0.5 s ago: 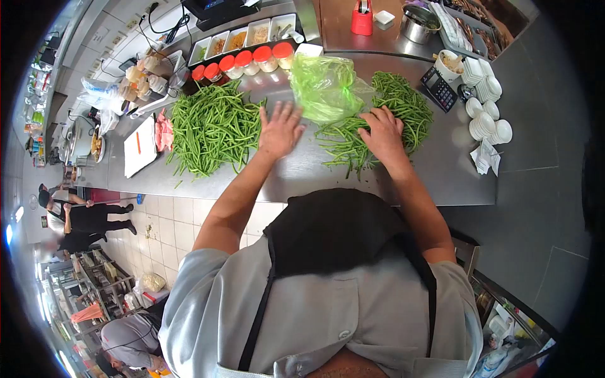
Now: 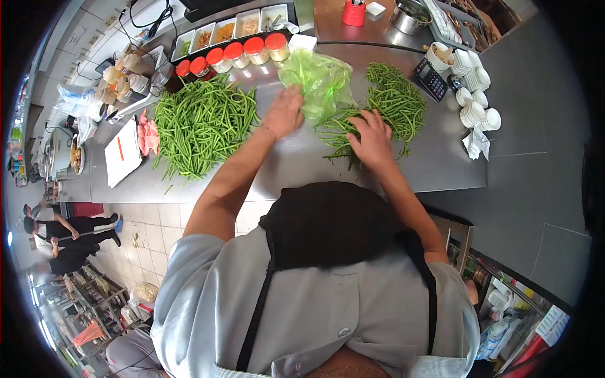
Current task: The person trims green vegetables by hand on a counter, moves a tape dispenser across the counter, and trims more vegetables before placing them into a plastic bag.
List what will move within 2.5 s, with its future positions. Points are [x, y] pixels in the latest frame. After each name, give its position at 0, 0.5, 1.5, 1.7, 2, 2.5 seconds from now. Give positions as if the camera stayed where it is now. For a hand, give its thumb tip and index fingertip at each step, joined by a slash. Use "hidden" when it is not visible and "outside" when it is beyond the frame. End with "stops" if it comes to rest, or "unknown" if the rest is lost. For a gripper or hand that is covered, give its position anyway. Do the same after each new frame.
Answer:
green plastic bag: [319, 83] [375, 84] [293, 118] [317, 113] [364, 141] [374, 143]
smaller pile of green beans: [374, 113] [387, 109] stops
left hand: [298, 113]/[301, 93] [348, 93]/[352, 87] [262, 108]/[273, 100] [279, 96]/[292, 91] [369, 147]/[366, 132] [370, 139]/[369, 125]
right hand: [350, 136]/[353, 119] [359, 140]/[373, 119] [368, 157]/[363, 151] [369, 137]/[368, 123] [363, 142]/[362, 127] [379, 157]/[379, 138]

